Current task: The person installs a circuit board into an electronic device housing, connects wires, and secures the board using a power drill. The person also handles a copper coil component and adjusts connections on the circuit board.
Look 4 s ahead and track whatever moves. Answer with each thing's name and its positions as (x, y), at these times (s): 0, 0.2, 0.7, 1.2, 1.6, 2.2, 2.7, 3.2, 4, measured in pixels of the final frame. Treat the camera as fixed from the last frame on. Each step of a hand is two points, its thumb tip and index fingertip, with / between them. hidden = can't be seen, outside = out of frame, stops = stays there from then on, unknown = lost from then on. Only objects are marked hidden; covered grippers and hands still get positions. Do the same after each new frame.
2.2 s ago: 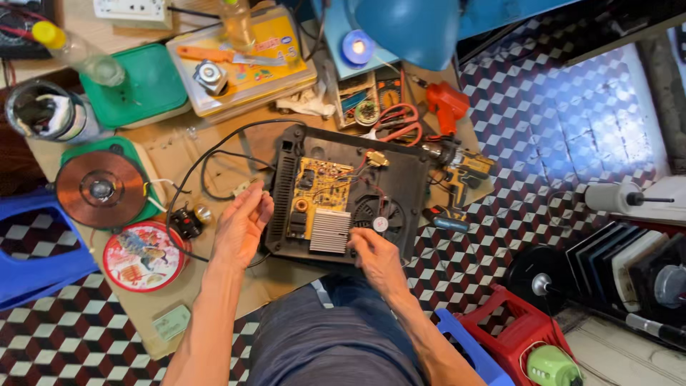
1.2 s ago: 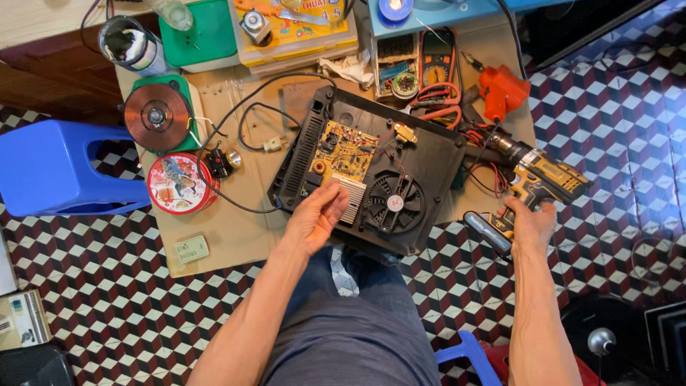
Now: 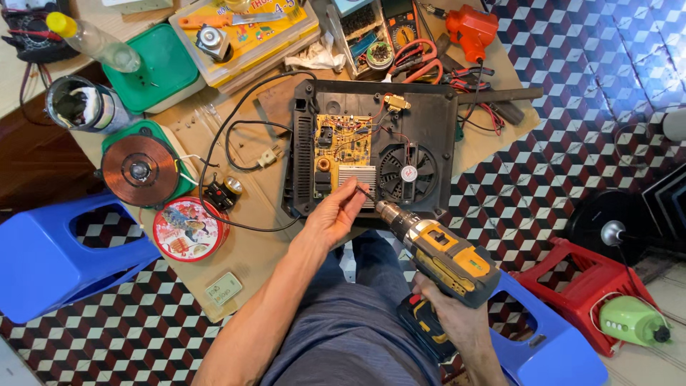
yellow and black cordless drill: (445, 263) (439, 261) (422, 256) (425, 244) (422, 240) (416, 234) (401, 223) (398, 211) (389, 213)
small screw: (360, 189) (359, 190) (375, 201) hidden hidden hidden hidden hidden hidden
left hand: (350, 183)/(354, 179) (349, 186)/(354, 183) (367, 207)/(363, 201) (367, 215)/(364, 211) (353, 203)/(349, 208) (354, 206)/(347, 210) stops
right hand: (421, 278)/(421, 268) (416, 280)/(416, 270) (409, 279)/(413, 268) (413, 271)/(413, 261) (407, 268)/(411, 260) (404, 264)/(405, 256) (401, 253)/(404, 248) (403, 242)/(410, 249) (399, 243)/(407, 244)

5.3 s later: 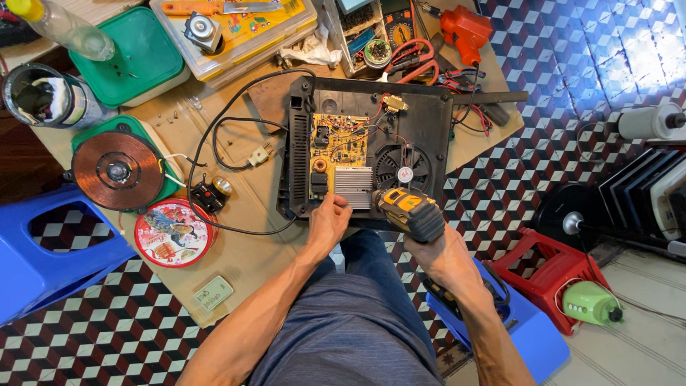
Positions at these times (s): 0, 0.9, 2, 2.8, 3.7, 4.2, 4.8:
yellow and black cordless drill: (411, 213) (430, 194) (438, 170) (445, 165) (424, 163) (375, 155) (360, 149)
left hand: (351, 207)/(343, 203) (333, 175)/(327, 160) (297, 123)/(285, 120) (292, 118)/(280, 113) (225, 149)/(223, 149) (225, 167)/(219, 160) (187, 155)/(177, 150)
right hand: (407, 238)/(416, 231) (424, 225)/(431, 227) (440, 198)/(432, 189) (439, 191)/(438, 179) (410, 194)/(411, 169) (361, 192)/(359, 169) (346, 186)/(347, 157)

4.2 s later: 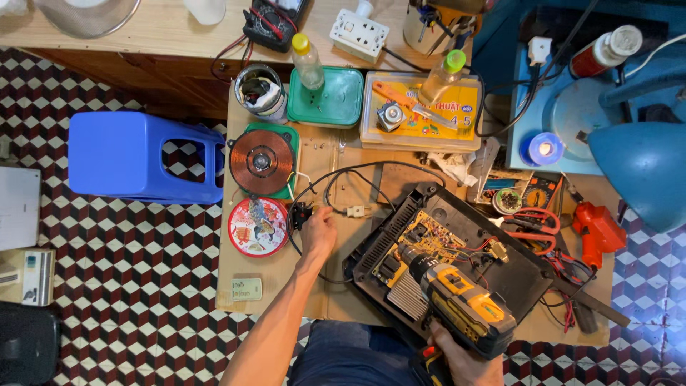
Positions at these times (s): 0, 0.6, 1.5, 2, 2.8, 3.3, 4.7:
yellow and black cordless drill: (464, 306) (453, 291) (440, 282) (424, 273) (492, 318) (504, 348) (491, 281)
small screw: hidden hidden hidden hidden (406, 226) (423, 244) (431, 223)
left hand: (330, 216)/(329, 208) (320, 201)/(315, 193) (312, 161)/(313, 163) (313, 159)/(314, 162) (396, 224)/(396, 215) (414, 243)/(416, 234) (417, 238)/(414, 226)
right hand: (435, 326)/(443, 306) (424, 311)/(437, 287) (419, 298)/(431, 280) (400, 290)/(408, 275) (464, 333)/(475, 320) (472, 366)/(476, 352) (464, 299)/(462, 296)

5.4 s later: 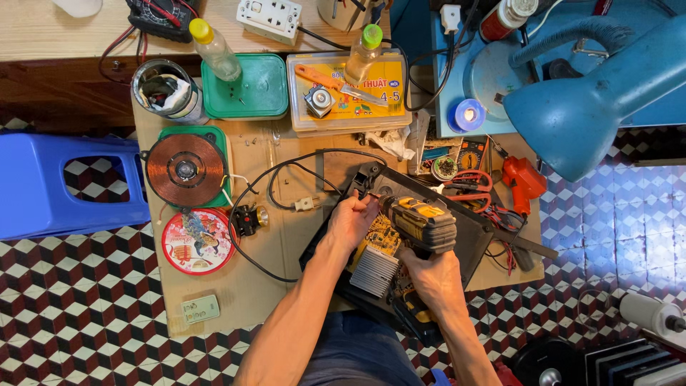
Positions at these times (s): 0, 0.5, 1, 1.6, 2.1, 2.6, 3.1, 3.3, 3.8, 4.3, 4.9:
yellow and black cordless drill: (421, 225) (412, 210) (406, 202) (408, 205) (406, 203) (399, 201) (397, 205) (394, 205) (376, 226) (276, 151) (294, 161)
left hand: (363, 206)/(357, 192) (357, 204)/(356, 190) (342, 212)/(339, 202) (361, 197)/(356, 202) (351, 193)/(351, 196) (351, 191)/(351, 194) (356, 194)/(355, 198) (329, 177)/(328, 176) (248, 141)/(233, 130) (257, 192)/(246, 177) (237, 191)/(239, 182)
right hand: (406, 250)/(406, 244) (399, 240)/(406, 220) (394, 228)/(399, 204) (396, 234)/(399, 215) (396, 231)/(400, 217) (389, 231)/(404, 204) (389, 233)/(406, 194) (390, 235)/(403, 207) (356, 252)/(362, 233) (265, 172)/(271, 163) (277, 186)/(280, 182)

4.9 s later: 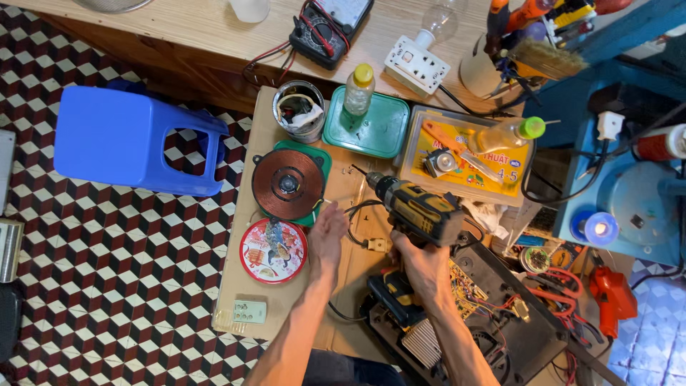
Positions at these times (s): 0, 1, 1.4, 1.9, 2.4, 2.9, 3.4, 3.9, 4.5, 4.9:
yellow and black cordless drill: (419, 214) outside outside outside outside outside (392, 381) (413, 377) (408, 380) (406, 378)
small screw: (353, 165) outside outside (415, 346) hidden hidden hidden hidden hidden hidden
left hand: (337, 215)/(336, 204) (450, 375)/(455, 377) outside (405, 323)/(409, 327) (395, 319)/(402, 313) (395, 321)/(398, 309) (391, 321)/(393, 308) (382, 313)/(390, 301) (383, 318)/(393, 302) (384, 319)/(393, 303)
right hand: (396, 235)/(396, 229) outside outside outside outside outside outside/(423, 372) outside/(434, 367) outside/(431, 369) outside/(428, 367)

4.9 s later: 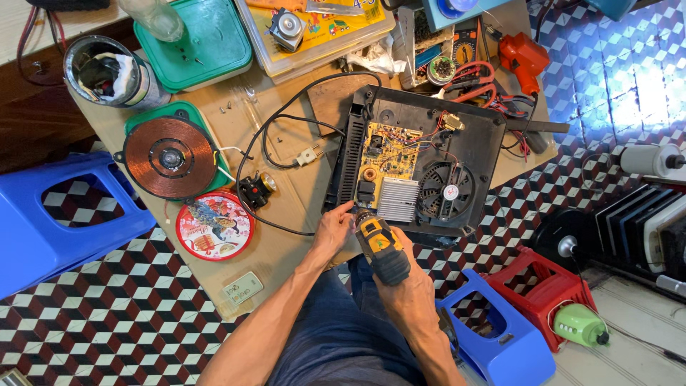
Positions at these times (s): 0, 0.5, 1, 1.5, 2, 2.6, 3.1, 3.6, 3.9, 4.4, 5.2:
yellow and black cordless drill: (382, 248) (382, 247) (381, 245) (381, 243) (380, 243) (475, 261) (477, 234) (424, 201) (388, 190) (386, 178) (507, 189)
round copper induction coil: (170, 158) (170, 158) (170, 158) (170, 158) (170, 158) (170, 158) (170, 158) (170, 158) (170, 158) (170, 158) (62, 95)
black power cord with white plug: (259, 129) (259, 129) (259, 129) (259, 129) (259, 129) (259, 129) (259, 129) (231, 146) (246, 135) (208, 99) (208, 99)
left hand: (350, 217)/(352, 199) (349, 215)/(351, 200) (350, 214)/(351, 200) (350, 214)/(352, 199) (350, 215)/(349, 196) (366, 202)/(361, 193) (264, 189)/(272, 185) (236, 166)/(230, 158) (259, 165)/(257, 161) (136, 168)/(130, 173) (40, 123)/(25, 123)
right hand: (373, 267)/(394, 225) (375, 267)/(396, 224) (374, 266)/(393, 221) (376, 270)/(395, 220) (377, 266)/(393, 221) (457, 290)/(460, 269) (462, 268)/(460, 245) (403, 240)/(409, 205) (366, 227)/(371, 202) (367, 216)/(374, 183) (472, 206)/(480, 191)

